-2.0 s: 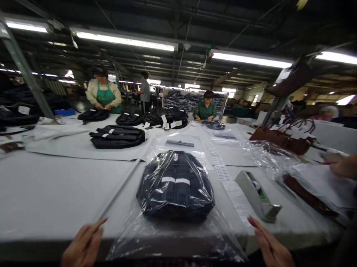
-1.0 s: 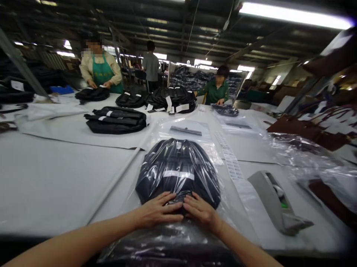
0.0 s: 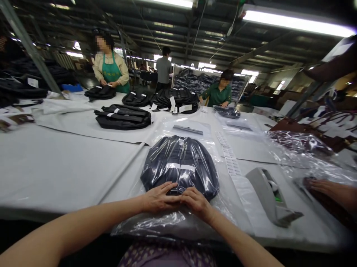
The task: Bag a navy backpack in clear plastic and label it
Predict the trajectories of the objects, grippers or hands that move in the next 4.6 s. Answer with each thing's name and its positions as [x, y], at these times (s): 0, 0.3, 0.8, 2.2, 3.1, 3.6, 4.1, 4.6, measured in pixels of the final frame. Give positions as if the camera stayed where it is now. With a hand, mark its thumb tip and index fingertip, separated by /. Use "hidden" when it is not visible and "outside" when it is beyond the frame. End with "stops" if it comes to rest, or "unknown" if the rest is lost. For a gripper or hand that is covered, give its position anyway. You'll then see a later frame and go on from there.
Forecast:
left hand: [172, 207]/[181, 206] [177, 208]/[185, 202] [177, 205]/[193, 209] [180, 207]/[190, 208] [171, 202]/[178, 201] [165, 206]/[172, 205] [163, 211]/[170, 211] [164, 210]/[168, 208]
right hand: [185, 202]/[180, 201] [184, 200]/[181, 197] [204, 216]/[196, 206] [207, 200]/[197, 198] [178, 189]/[176, 181] [187, 236]/[182, 210] [187, 216]/[183, 215] [186, 199]/[178, 195]

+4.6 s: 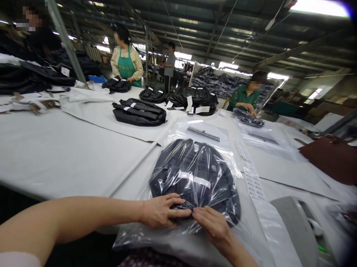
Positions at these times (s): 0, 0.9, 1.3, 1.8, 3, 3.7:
left hand: [172, 227]/[177, 226] [141, 210]/[144, 218] [150, 185]/[145, 198] [133, 185]/[131, 184] [200, 197]/[199, 199] [200, 194]/[197, 198]
right hand: [200, 222]/[191, 215] [201, 213]/[197, 212] [200, 198]/[200, 209] [198, 194]/[202, 207] [254, 221]/[248, 223] [282, 218]/[275, 213]

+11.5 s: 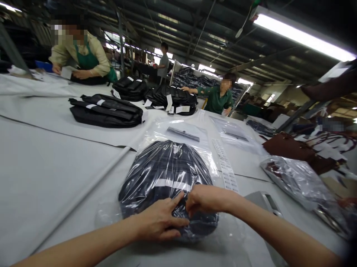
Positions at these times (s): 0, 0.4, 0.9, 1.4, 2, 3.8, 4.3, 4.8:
left hand: [178, 237]/[189, 224] [178, 237]/[190, 224] [178, 237]/[189, 225] [163, 180]/[169, 182] [151, 242]/[157, 220] unknown
right hand: [194, 210]/[190, 220] [183, 209]/[185, 208] [189, 185]/[188, 185] [177, 215]/[170, 208] [160, 228]/[151, 219] unknown

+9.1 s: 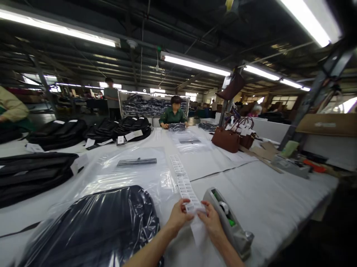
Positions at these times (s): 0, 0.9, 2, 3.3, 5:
navy backpack in clear plastic bag: [98, 231] [98, 231] [98, 231] [92, 240] hidden
small white barcode label: [190, 208] hidden [104, 216] [106, 216] hidden
left hand: [194, 217]/[189, 202] [176, 216]/[176, 200] outside/[102, 239] [91, 265]/[103, 221] unknown

